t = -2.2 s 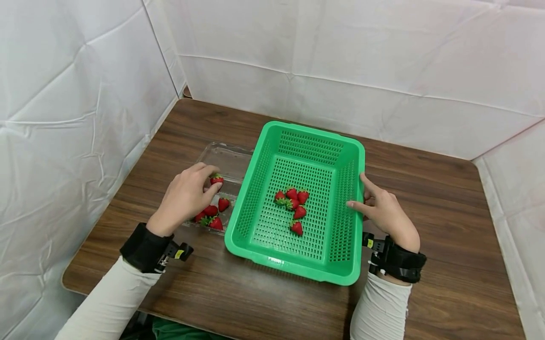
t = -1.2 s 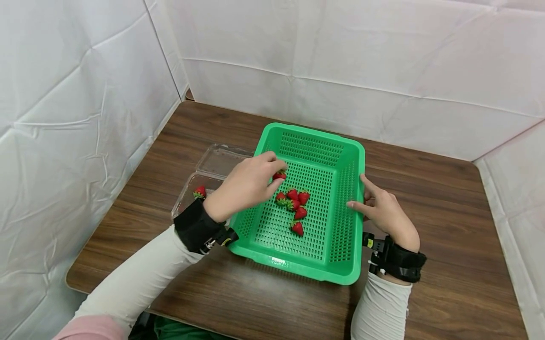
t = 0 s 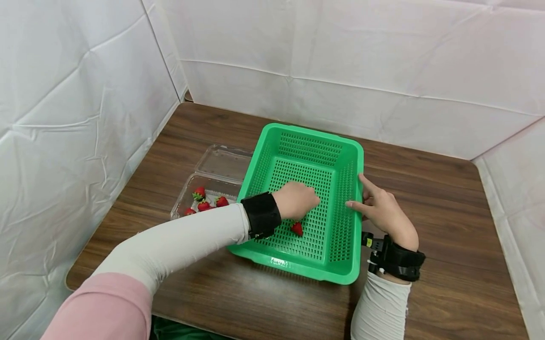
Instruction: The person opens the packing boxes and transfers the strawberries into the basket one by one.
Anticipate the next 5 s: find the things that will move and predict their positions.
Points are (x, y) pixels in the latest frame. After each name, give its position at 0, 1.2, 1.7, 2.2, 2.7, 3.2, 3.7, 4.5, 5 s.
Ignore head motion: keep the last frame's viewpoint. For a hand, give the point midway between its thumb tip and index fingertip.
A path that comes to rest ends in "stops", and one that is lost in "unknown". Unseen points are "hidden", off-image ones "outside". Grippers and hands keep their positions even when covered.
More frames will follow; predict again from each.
red strawberry: (221, 201) (221, 201) (221, 201) (221, 201) (221, 201) (220, 201) (222, 200) (232, 174) (268, 179)
left hand: (305, 206) (299, 208) (277, 194) (247, 186) (229, 194) (229, 199) (229, 201) (241, 176) (275, 181)

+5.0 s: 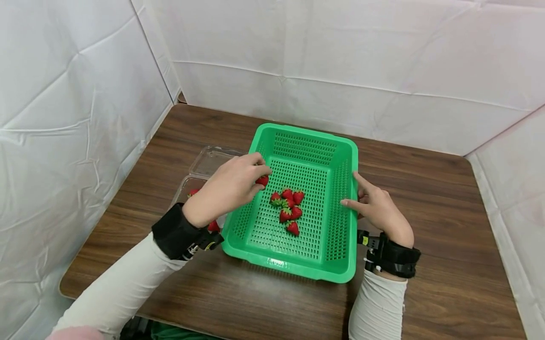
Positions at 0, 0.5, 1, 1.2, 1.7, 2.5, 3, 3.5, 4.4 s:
red strawberry: (262, 179) (278, 192) hidden hidden hidden (280, 213) stops
left hand: (270, 181) (279, 189) (288, 196) (289, 200) (290, 205) (285, 200) (270, 196) (259, 195) (244, 184)
right hand: (347, 185) (347, 185) (348, 185) (347, 185) (347, 185) (348, 185) (351, 181) (356, 178) (349, 188)

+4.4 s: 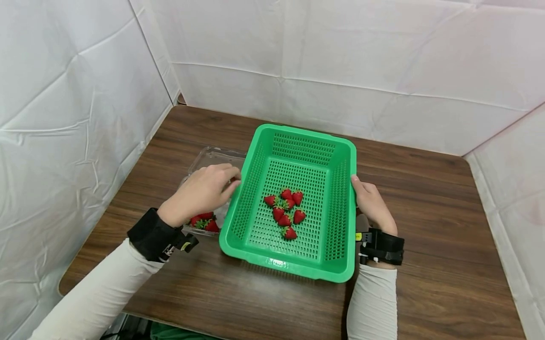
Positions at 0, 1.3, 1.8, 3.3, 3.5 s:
red strawberry: hidden (202, 204) (202, 199) (258, 181) (266, 182)
left hand: (243, 185) (207, 207) (207, 203) (258, 181) (266, 181)

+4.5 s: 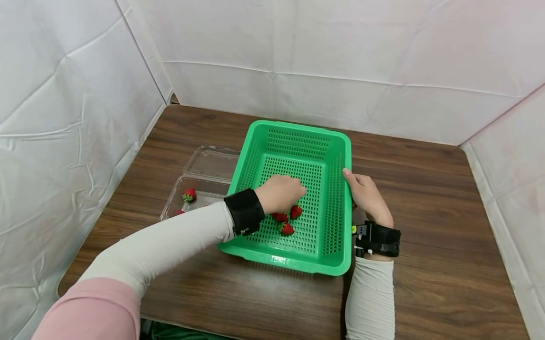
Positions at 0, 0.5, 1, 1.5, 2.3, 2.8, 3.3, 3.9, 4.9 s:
left hand: (292, 199) (296, 202) (294, 202) (288, 200) (277, 194) (246, 181) (212, 186) (216, 202) (216, 198)

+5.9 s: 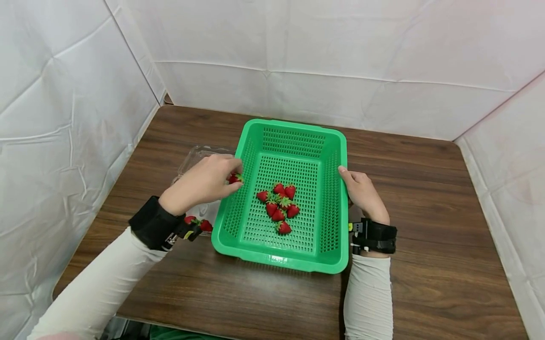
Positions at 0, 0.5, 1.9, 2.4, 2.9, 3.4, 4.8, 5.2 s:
red strawberry: (234, 178) (254, 179) (284, 202) (289, 204) stops
left hand: (243, 181) (264, 179) (279, 193) (278, 192) (286, 196) (274, 188) (220, 189) (218, 191)

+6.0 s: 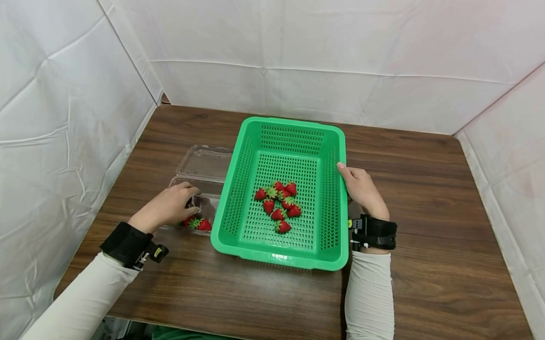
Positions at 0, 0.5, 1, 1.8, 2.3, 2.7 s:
red strawberry: (188, 203) (191, 202) (190, 200) (211, 178) (241, 178) (266, 184)
left hand: (205, 200) (200, 201) (200, 198) (221, 180) (250, 179) (269, 184)

